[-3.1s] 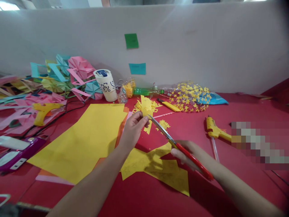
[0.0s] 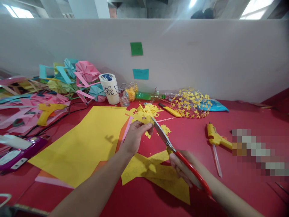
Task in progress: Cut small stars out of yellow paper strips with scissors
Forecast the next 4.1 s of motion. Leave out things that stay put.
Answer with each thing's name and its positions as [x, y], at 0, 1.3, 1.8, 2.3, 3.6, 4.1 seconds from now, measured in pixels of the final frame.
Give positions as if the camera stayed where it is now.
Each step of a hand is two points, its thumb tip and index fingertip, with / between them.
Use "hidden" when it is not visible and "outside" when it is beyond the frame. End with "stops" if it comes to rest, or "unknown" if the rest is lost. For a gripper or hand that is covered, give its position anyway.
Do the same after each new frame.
yellow paper strip with star cutouts: [140, 116] [149, 112] [149, 112] [151, 112] [157, 114] [156, 115]
left hand: [151, 124]/[152, 128] [148, 121]/[149, 126] [147, 119]/[147, 124] [149, 120]/[150, 125] [148, 119]/[148, 125] [147, 120]/[147, 126]

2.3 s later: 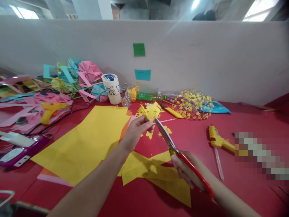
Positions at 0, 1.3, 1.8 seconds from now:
yellow paper strip with star cutouts: [153, 112] [159, 115] [158, 116]

